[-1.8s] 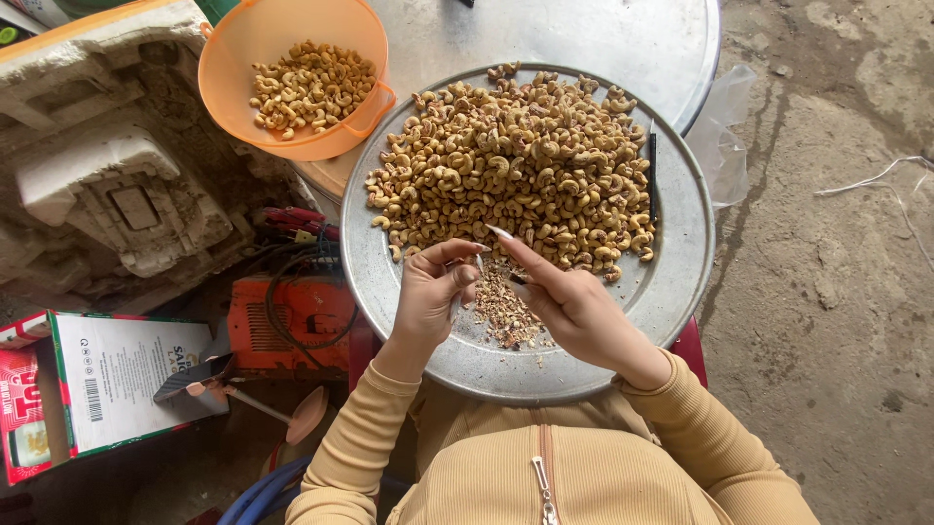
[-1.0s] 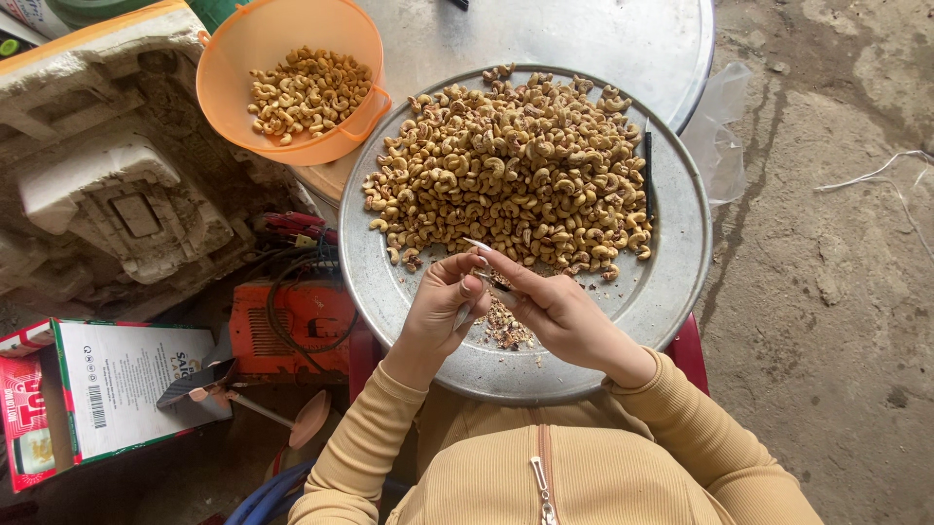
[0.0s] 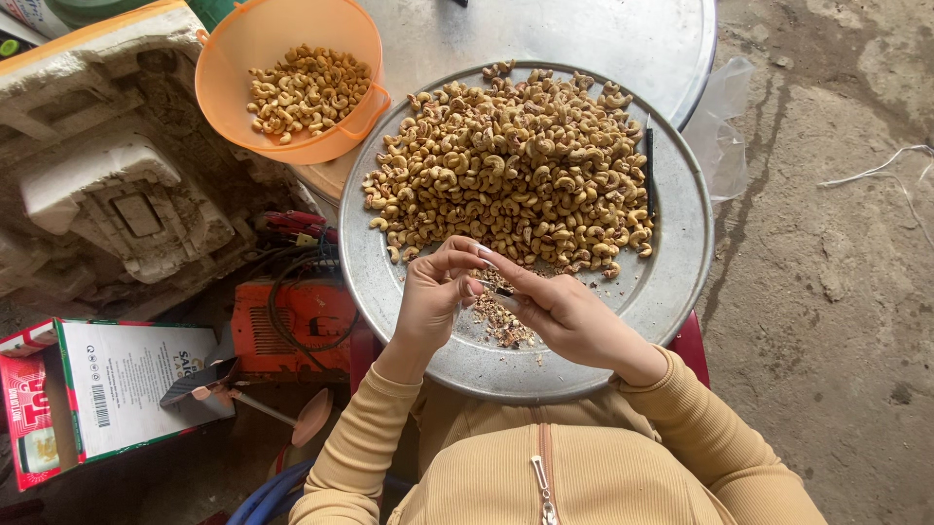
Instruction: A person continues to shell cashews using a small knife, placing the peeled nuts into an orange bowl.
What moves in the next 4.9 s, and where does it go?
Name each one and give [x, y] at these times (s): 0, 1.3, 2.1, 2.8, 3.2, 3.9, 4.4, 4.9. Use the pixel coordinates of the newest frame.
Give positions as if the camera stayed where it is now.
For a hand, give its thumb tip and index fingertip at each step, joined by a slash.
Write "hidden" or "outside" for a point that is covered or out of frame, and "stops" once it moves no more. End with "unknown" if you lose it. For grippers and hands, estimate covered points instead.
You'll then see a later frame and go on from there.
small peeling knife: [501, 289] [501, 280] [501, 281] [519, 264] [510, 273] [497, 282] stops
cashew nut: [476, 274] [480, 275] [480, 274] [470, 254] [472, 254] [478, 267] stops
left hand: [487, 280]/[486, 266] [489, 283]/[491, 268] [487, 275]/[492, 265] [459, 250]/[475, 235] [461, 249]/[486, 243] [467, 268]/[490, 261] stops
right hand: [510, 300]/[482, 252] [509, 293]/[480, 245] [512, 293]/[482, 249] [529, 278]/[509, 224] [520, 284]/[500, 225] [503, 291]/[478, 236] [511, 295]/[486, 244] [505, 288]/[479, 242]

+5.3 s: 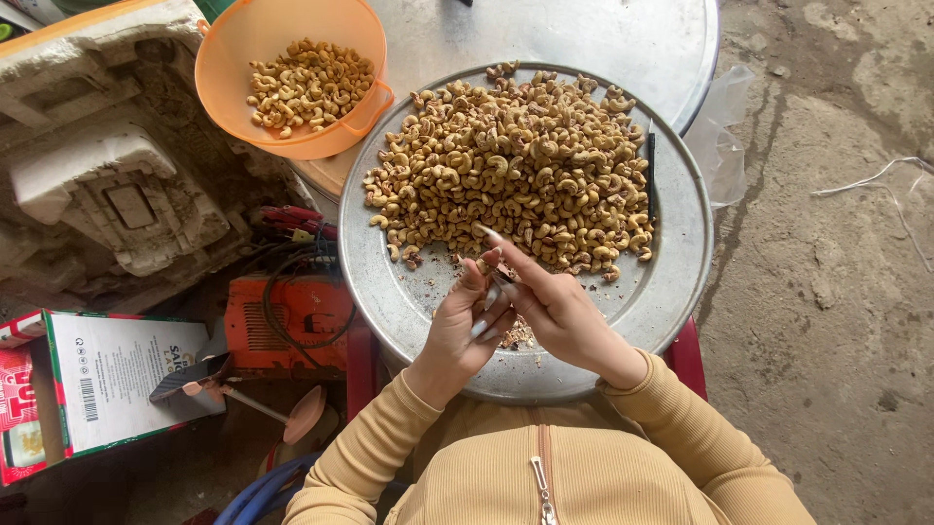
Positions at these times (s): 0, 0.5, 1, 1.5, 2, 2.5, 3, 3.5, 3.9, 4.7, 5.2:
small peeling knife: [504, 276] [521, 260] [523, 262] [517, 263] [521, 263] [522, 263] [519, 264] [523, 269] [520, 268] [526, 258] [504, 264]
cashew nut: [480, 265] [386, 233] hidden hidden hidden hidden hidden hidden hidden hidden hidden
cashew nut with reddish skin: hidden [409, 258] [409, 258] [417, 259] [414, 251] [439, 262] [418, 259] [399, 256] [416, 251] [471, 251] [477, 253]
left hand: [469, 259]/[498, 257] [383, 221]/[403, 223] [284, 26]/outside [419, 269]/[412, 263] [421, 251]/[415, 250] [437, 266]/[444, 246] [470, 284]/[473, 278] [414, 265]/[403, 255] [430, 251]/[423, 250] [466, 248]/[474, 240] [479, 259]/[481, 237]
right hand: [512, 289]/[492, 236] [530, 274]/[509, 223] [525, 278]/[509, 225] [528, 278]/[503, 233] [532, 279]/[505, 237] [534, 277]/[506, 235] [530, 279]/[504, 235] [533, 278]/[505, 238] [530, 278]/[503, 236] [534, 269]/[515, 224] [516, 279]/[500, 222]

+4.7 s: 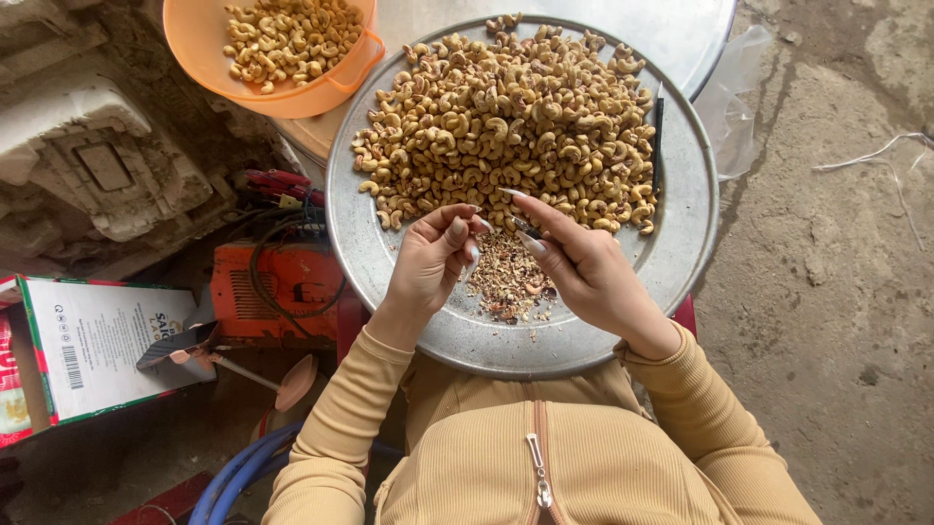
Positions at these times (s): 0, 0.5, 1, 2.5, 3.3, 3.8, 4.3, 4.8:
small peeling knife: [530, 232] [506, 238] [504, 250] [504, 251] [504, 250] [508, 242] [502, 252] [500, 252]
cashew nut with reddish skin: [470, 223] [476, 226] [483, 241] [490, 241] [489, 241] [479, 229] [479, 238] [477, 241]
left hand: [464, 220]/[473, 212] [477, 231]/[480, 208] [486, 242]/[491, 224] [480, 240]/[491, 224] [494, 239]/[500, 225] [473, 233]/[483, 215] [474, 232]/[485, 221] [475, 234]/[489, 223]
right hand: [538, 245]/[518, 196] [518, 255]/[502, 193] [513, 265]/[493, 206] [514, 264]/[489, 215] [512, 263]/[489, 218] [513, 257]/[488, 213] [509, 265]/[488, 207] [510, 264]/[491, 209]

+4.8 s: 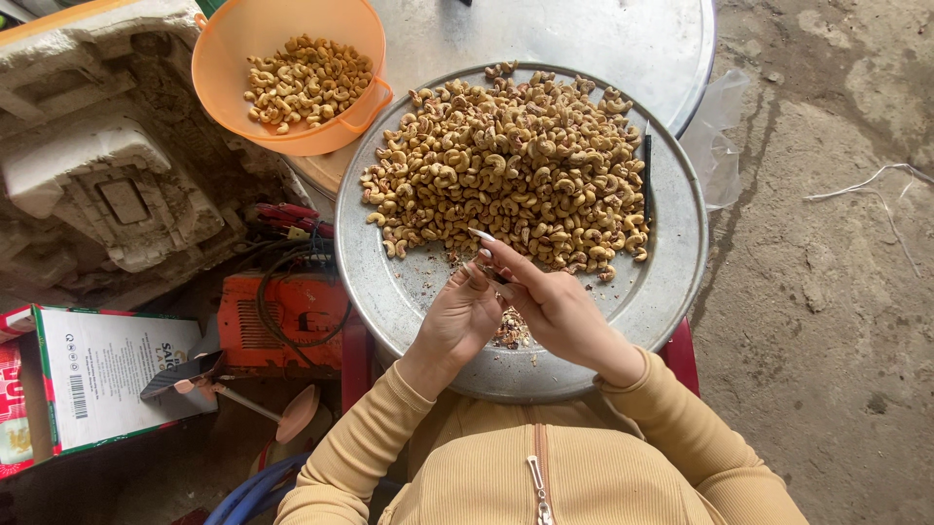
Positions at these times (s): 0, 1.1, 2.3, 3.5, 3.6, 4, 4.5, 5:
small peeling knife: [499, 279] [536, 242] [540, 237] [501, 272] [506, 272] [501, 274] [505, 270] [509, 272]
cashew nut: hidden hidden [477, 223] [482, 263] [487, 267] [484, 265] [487, 266] [489, 273]
left hand: [476, 262]/[489, 252] [469, 233]/[475, 244] [475, 217]/[491, 218] [468, 251]/[488, 255] [471, 253]/[489, 260] [467, 253]/[486, 259] [472, 254]/[491, 261] [476, 256]/[500, 260]
right hand: [509, 290]/[491, 238] [543, 258]/[530, 207] [550, 255]/[532, 208] [511, 285]/[492, 233] [511, 282]/[487, 234] [511, 288]/[490, 236] [516, 283]/[492, 235] [519, 286]/[495, 234]

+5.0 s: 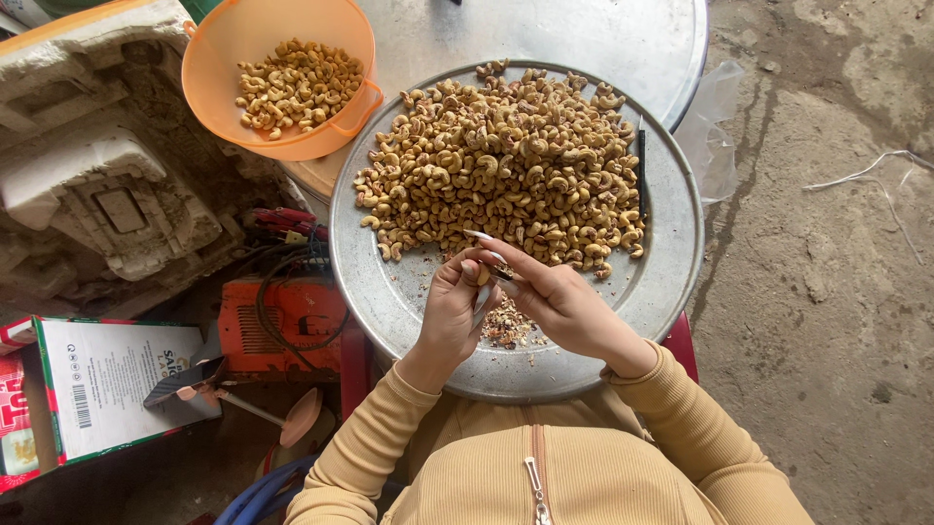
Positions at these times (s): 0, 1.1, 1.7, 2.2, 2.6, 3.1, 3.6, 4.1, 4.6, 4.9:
small peeling knife: [502, 273] [496, 269] [508, 272] [505, 269] [503, 273] [503, 274] [554, 238] [542, 242] [536, 248] [539, 250]
left hand: [470, 257]/[495, 261] [462, 245]/[487, 240] [504, 276]/[497, 255] [494, 267]/[496, 250] [484, 259]/[489, 249] [482, 260]/[487, 253] [511, 236]/[514, 257] [519, 271]/[510, 251] [510, 267]/[504, 247] [511, 259]/[504, 249]
right hand: [512, 287]/[486, 235] [512, 284]/[484, 239] [523, 284]/[494, 240] [523, 275]/[488, 235] [513, 287]/[488, 239] [519, 278]/[484, 238] [564, 248]/[540, 210] [553, 259]/[529, 222] stops

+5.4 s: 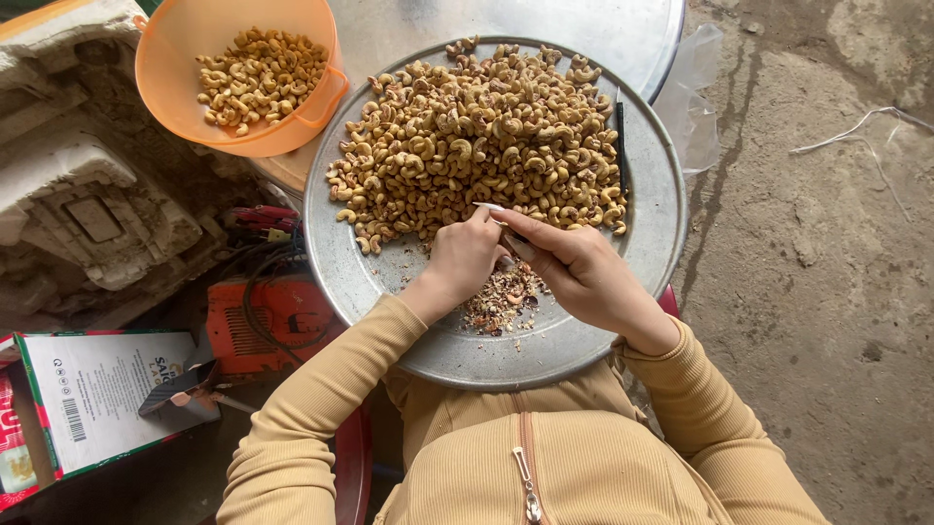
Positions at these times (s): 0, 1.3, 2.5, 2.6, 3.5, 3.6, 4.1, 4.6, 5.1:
small peeling knife: [514, 236] [522, 239] [489, 265] [487, 265] [480, 272] stops
cashew nut: [498, 239] [502, 240] [464, 250] [465, 249] [456, 259] stops
left hand: [505, 254]/[495, 234] [514, 248]/[514, 238] [462, 251]/[463, 246] [457, 247]/[461, 245] [451, 262]/[460, 261] [450, 262]/[457, 262] [458, 265]/[455, 257] [456, 262]/[457, 265] [448, 259]/[452, 273]
right hand: [524, 245]/[493, 212] [533, 247]/[505, 212] [497, 272]/[459, 237] [498, 275]/[460, 239] [494, 281]/[458, 237] [494, 283]/[455, 238] [493, 281]/[456, 235] [493, 274]/[462, 231] [492, 284]/[457, 240]

